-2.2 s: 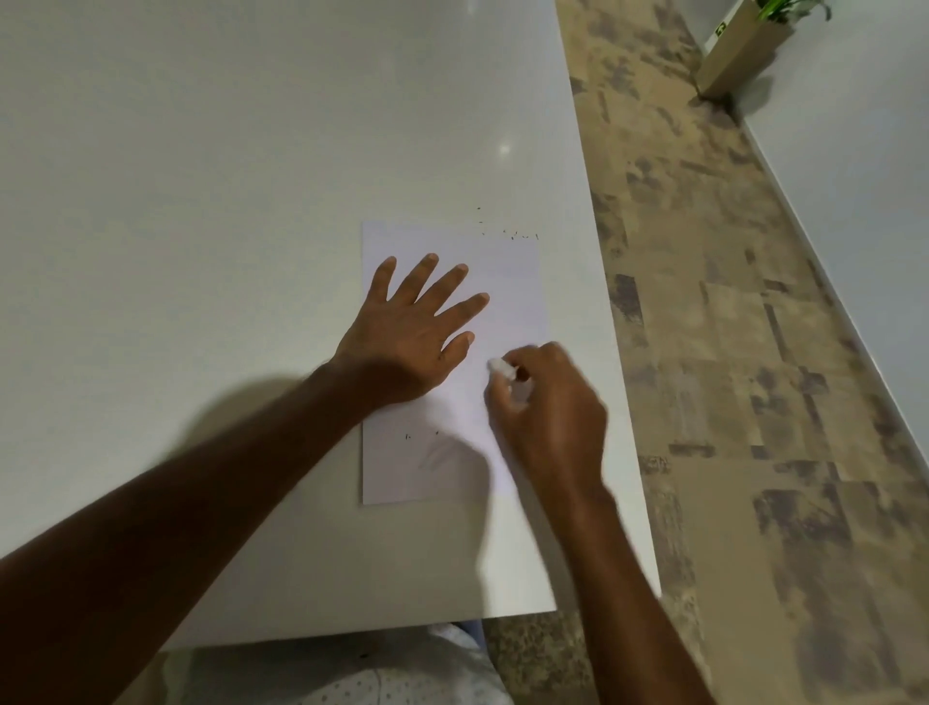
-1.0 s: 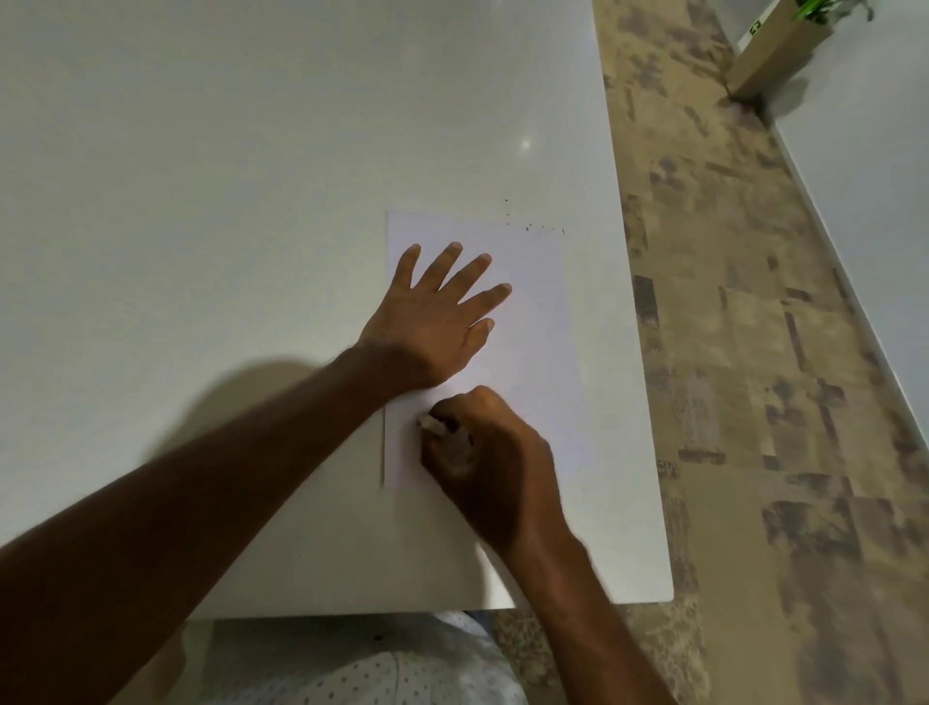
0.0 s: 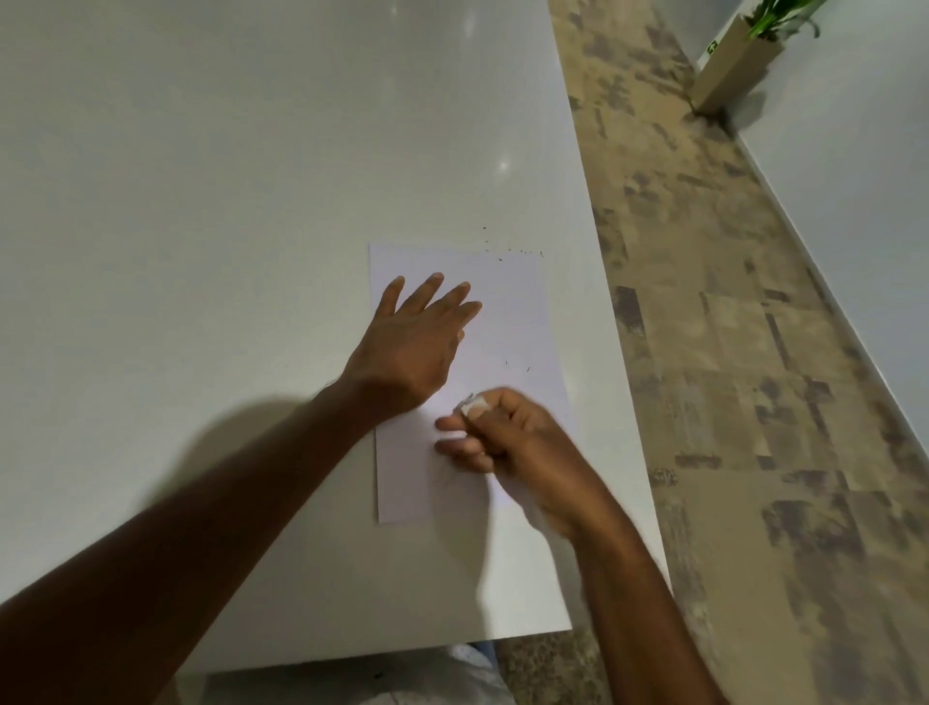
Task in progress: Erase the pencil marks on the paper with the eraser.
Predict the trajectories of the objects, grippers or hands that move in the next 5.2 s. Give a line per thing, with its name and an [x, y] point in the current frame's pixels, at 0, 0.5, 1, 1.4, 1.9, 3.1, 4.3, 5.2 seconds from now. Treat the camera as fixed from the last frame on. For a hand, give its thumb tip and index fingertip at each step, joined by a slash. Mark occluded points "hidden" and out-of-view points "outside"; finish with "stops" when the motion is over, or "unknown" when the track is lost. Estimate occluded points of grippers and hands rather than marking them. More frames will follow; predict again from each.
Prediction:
small white eraser: [473, 406] [518, 336] [570, 298] [523, 427] [527, 403] [497, 407] [451, 478] [529, 417]
left hand: [453, 325]/[474, 293] [457, 336]/[474, 297] [464, 342]/[474, 318] [466, 357]/[477, 330] [488, 364]/[503, 318] stops
right hand: [473, 409]/[465, 414] [520, 329]/[508, 335] [566, 302]/[552, 306] [521, 435]/[517, 423] [510, 410]/[517, 418] [479, 423]/[486, 433] [457, 477]/[462, 481] [523, 412]/[525, 422]

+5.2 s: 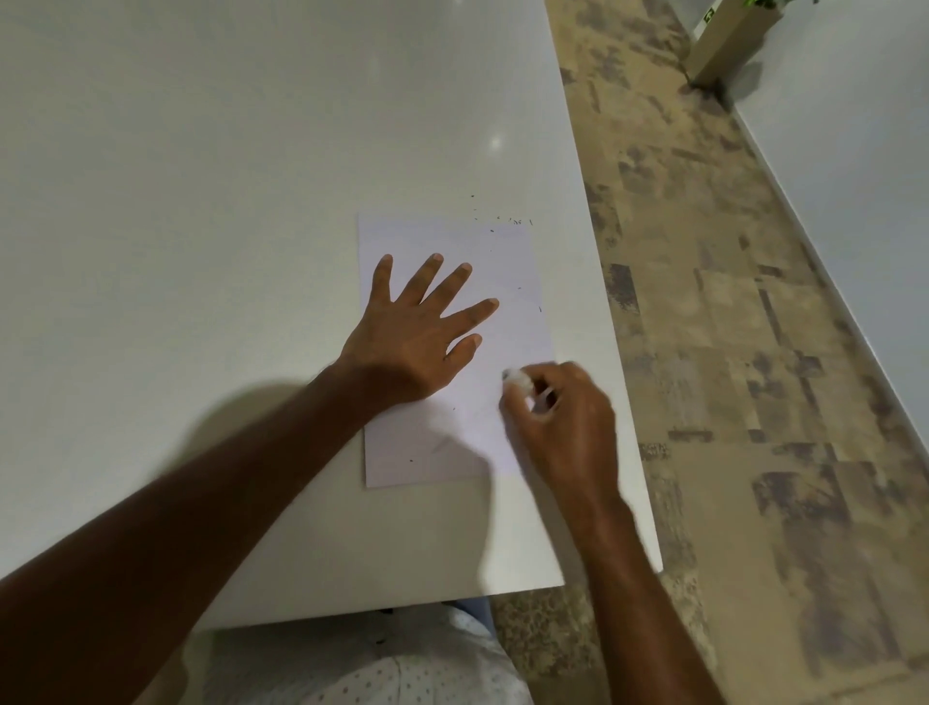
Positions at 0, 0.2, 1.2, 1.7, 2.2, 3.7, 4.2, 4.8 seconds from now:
small white eraser: [518, 382] [473, 420] [513, 394] [425, 472] [500, 378] [485, 383] [512, 349] [477, 393]
left hand: [475, 327]/[492, 286] [475, 329]/[493, 286] [476, 330]/[492, 286] [474, 329]/[491, 287] [475, 328]/[493, 286] [473, 326]/[491, 287] [460, 309]/[474, 273] [457, 308]/[470, 272]
right hand: [512, 377]/[514, 387] [460, 424]/[467, 430] [508, 389]/[512, 398] [432, 463]/[437, 458] [491, 374]/[498, 385] [482, 382]/[489, 388] [504, 354]/[496, 354] [473, 393]/[463, 397]

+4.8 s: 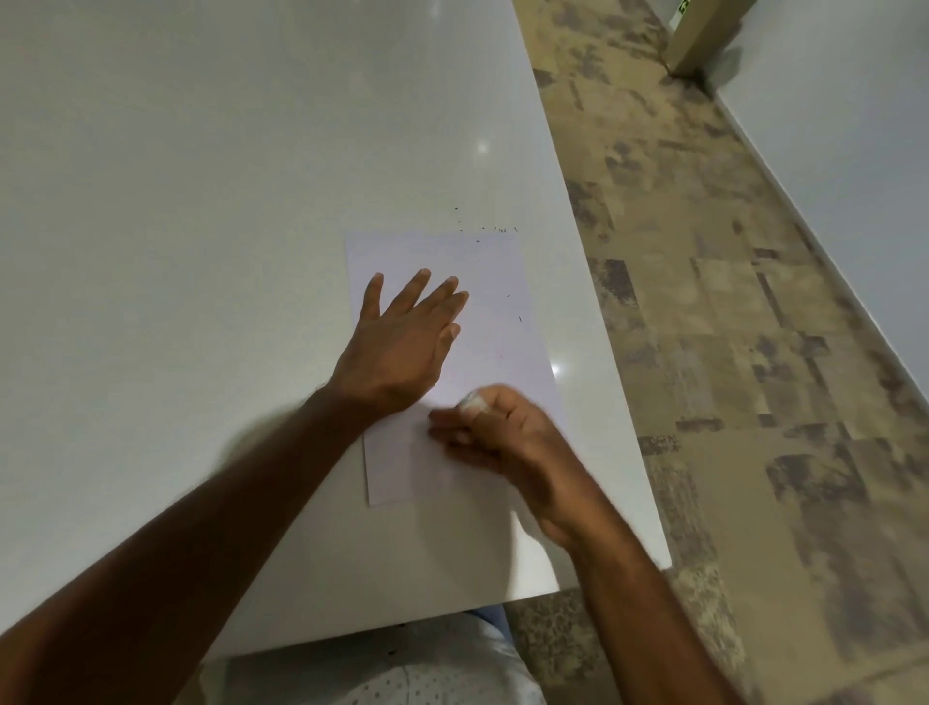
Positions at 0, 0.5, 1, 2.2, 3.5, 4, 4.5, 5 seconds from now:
small white eraser: [472, 404] [471, 431] [493, 360] [530, 391] [425, 445] [500, 390] [543, 368] [482, 438]
left hand: [447, 321]/[459, 285] [458, 340]/[470, 293] stops
right hand: [468, 405]/[459, 409] [465, 429]/[465, 421] [488, 359]/[485, 358] [522, 389]/[524, 392] [422, 444]/[430, 451] [492, 389]/[496, 400] [527, 373]/[529, 384] [468, 448]/[479, 452]

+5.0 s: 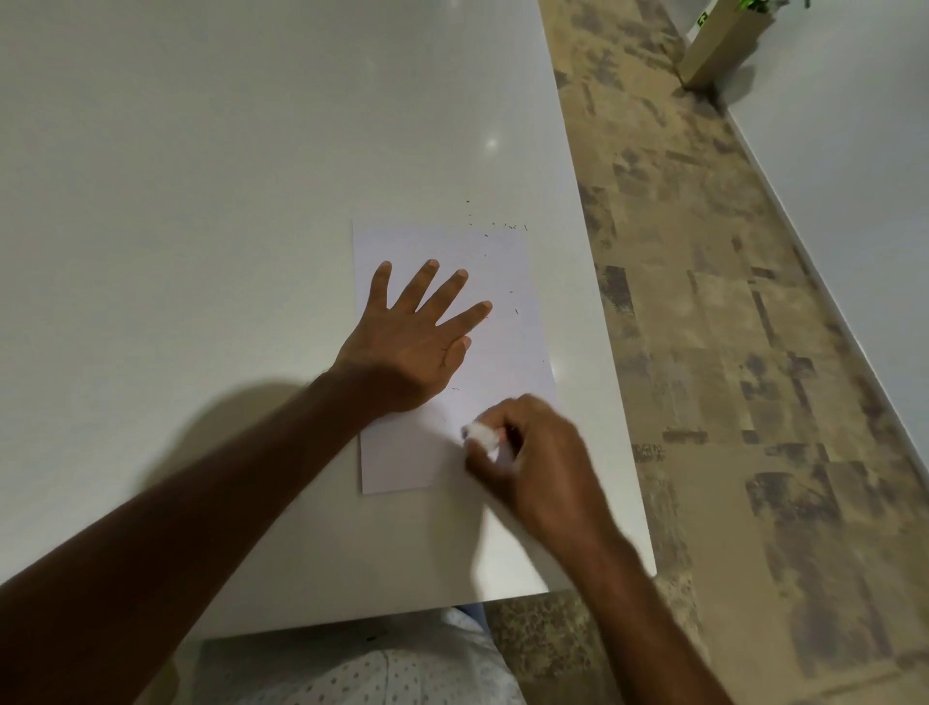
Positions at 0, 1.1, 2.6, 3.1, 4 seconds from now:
small white eraser: [480, 435] [532, 337] [537, 365] [525, 351] [473, 426]
left hand: [464, 333]/[484, 289] [458, 330]/[472, 283] [459, 328]/[468, 282] stops
right hand: [465, 444]/[476, 448] [517, 341]/[521, 357] [535, 361]/[546, 373] [501, 366]/[511, 375] [462, 435]/[478, 430]

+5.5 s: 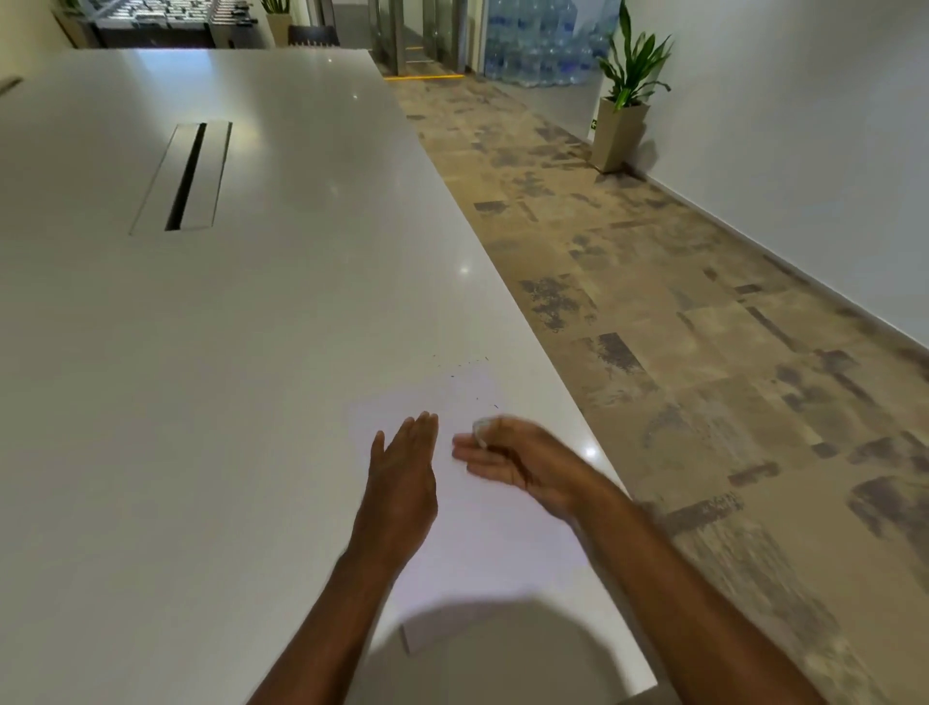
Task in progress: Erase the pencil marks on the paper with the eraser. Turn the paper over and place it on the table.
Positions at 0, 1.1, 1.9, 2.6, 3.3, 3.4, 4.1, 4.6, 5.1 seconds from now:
white sheet of paper: [462, 494] [462, 494] [462, 494] [462, 494] [462, 494] [451, 485] [459, 498] [448, 509] [443, 502]
small white eraser: [483, 429] [494, 341] [519, 356] [511, 383] [493, 479] [492, 479] [495, 478] [456, 435] [504, 397]
left hand: [410, 465]/[426, 417] [423, 478]/[434, 437] [423, 478]/[434, 438] [428, 473]/[439, 438] [378, 412]/[355, 403] [381, 405]/[355, 400] [394, 427]/[363, 418] [367, 439]/[364, 427] [367, 440]/[365, 426]
right hand: [488, 426]/[479, 426] [488, 345]/[481, 345] [515, 357]/[506, 360] [506, 393]/[499, 394] [490, 479]/[500, 442] [490, 479]/[501, 443] [493, 478]/[499, 443] [456, 430]/[449, 433] [497, 405]/[492, 403]

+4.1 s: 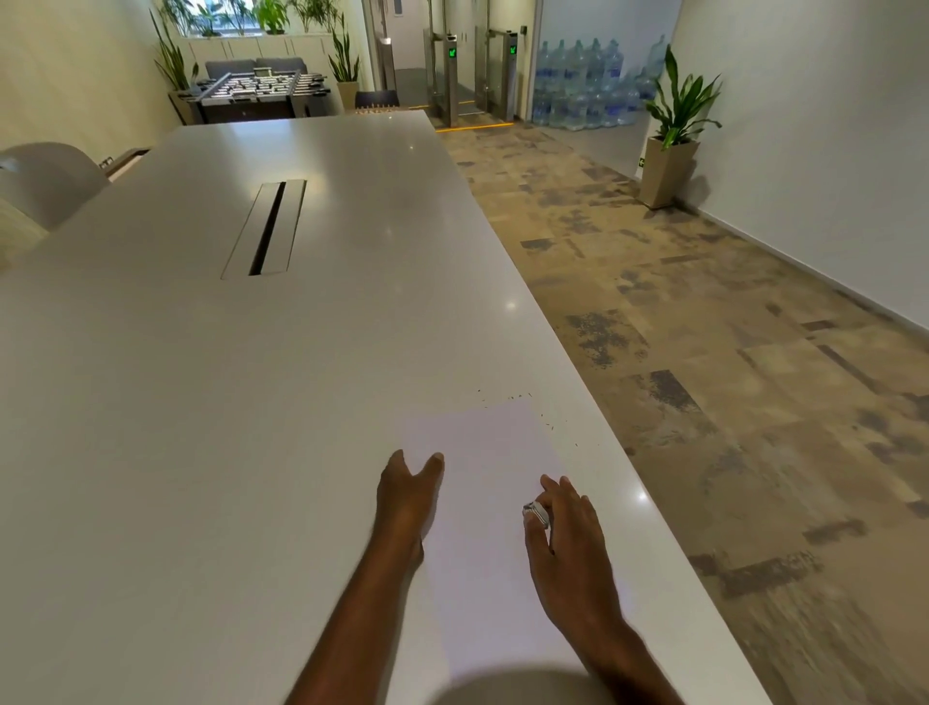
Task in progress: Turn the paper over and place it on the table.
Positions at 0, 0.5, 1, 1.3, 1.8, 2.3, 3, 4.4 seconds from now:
white sheet of paper: [499, 529] [489, 538] [485, 531] [475, 495] [451, 462] [465, 466] [465, 450] [467, 425]
small white eraser: [536, 513] [498, 468] [545, 434] [583, 433] [559, 432] hidden hidden hidden
left hand: [440, 459]/[412, 448] [415, 469]/[413, 457] [415, 469]/[413, 456] [409, 446]/[396, 421] [381, 416]/[380, 392] [398, 416]/[395, 398] [396, 404]/[393, 383] [419, 476]/[420, 462]
right hand: [534, 513]/[541, 479] [498, 464]/[492, 466] [538, 441]/[533, 439] [572, 438]/[563, 424] [555, 434]/[563, 425] [558, 392]/[565, 389] [536, 369]/[521, 370] [519, 489]/[518, 468]

